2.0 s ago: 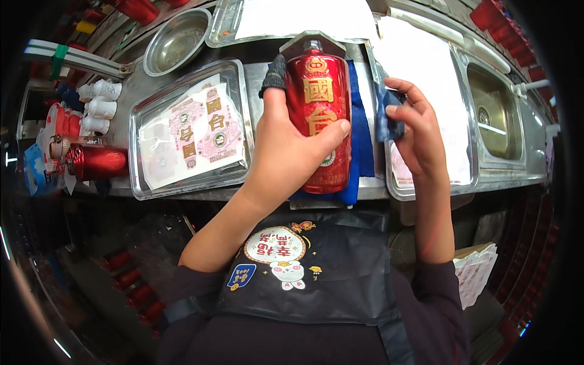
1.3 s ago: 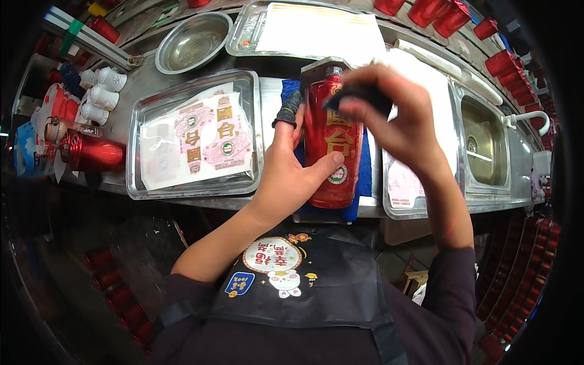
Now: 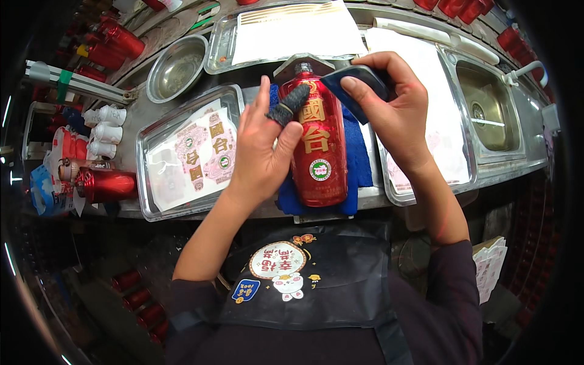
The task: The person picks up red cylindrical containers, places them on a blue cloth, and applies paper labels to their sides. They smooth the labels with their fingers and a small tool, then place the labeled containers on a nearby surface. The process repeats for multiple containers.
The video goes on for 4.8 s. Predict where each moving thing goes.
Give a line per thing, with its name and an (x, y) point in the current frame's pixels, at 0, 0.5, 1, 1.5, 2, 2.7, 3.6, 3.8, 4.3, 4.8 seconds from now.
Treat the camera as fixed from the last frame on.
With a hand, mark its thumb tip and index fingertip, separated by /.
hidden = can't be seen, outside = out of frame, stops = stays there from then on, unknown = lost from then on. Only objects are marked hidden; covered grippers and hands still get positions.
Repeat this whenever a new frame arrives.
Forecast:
dark blue squeegee card: (356, 89) (375, 116) (374, 135) (362, 127) (370, 125) (348, 205) (366, 174) (372, 173) (368, 162) (365, 158)
left hand: (300, 123)/(299, 104) (311, 123)/(306, 108) (318, 161)/(321, 141) (320, 154)/(316, 136) (326, 171)/(322, 154) (294, 206)/(294, 188) (323, 146)/(292, 126) (329, 147)/(296, 124) (318, 156)/(288, 132) (306, 172)/(277, 152)
right hand: (349, 81)/(356, 67) (372, 104)/(377, 92) (372, 126)/(378, 112) (358, 115)/(363, 103) (363, 126)/(373, 110) (357, 215)/(351, 216) (365, 160)/(377, 155) (368, 158)/(381, 153) (365, 145)/(375, 144) (362, 138)/(372, 137)

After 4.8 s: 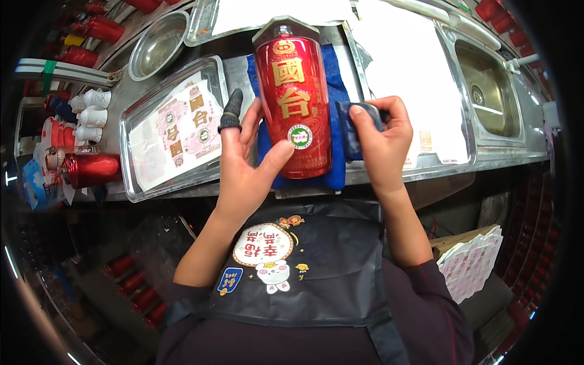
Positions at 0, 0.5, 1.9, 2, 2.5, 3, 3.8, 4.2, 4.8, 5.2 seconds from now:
dark blue squeegee card: (358, 129) (358, 140) (323, 19) (317, 112) (355, 78) (352, 82) (372, 83) (375, 95) (372, 93) (329, 54)
left hand: (290, 141)/(259, 121) (305, 165)/(273, 106) (307, 168)/(273, 111) (306, 168)/(271, 112) (313, 136)/(303, 97) (284, 88)/(281, 81) (308, 92)/(298, 85) (297, 112)/(299, 102) (292, 63)/(283, 72) (301, 157)/(303, 133)
right hand: (354, 106)/(365, 105) (343, 137)/(359, 128) (304, 28)/(306, 19) (319, 120)/(314, 119) (349, 64)/(358, 56) (346, 70)/(359, 63) (369, 72)/(382, 63) (374, 84)/(386, 75) (370, 78)/(381, 70) (320, 57)/(319, 47)

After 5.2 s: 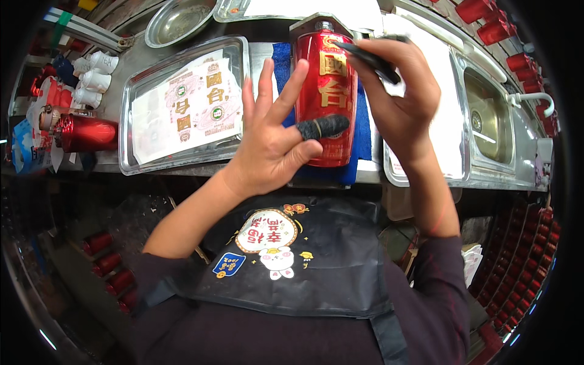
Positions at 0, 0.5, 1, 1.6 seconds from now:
dark blue squeegee card: (368, 60) (338, 110) (363, 133) (383, 118)
left hand: (321, 149)/(321, 127) (302, 131)/(291, 87) (307, 130)/(290, 89) (342, 122)/(340, 103)
right hand: (358, 61)/(362, 52) (351, 129)/(346, 120) (363, 122)/(372, 115) (388, 101)/(393, 97)

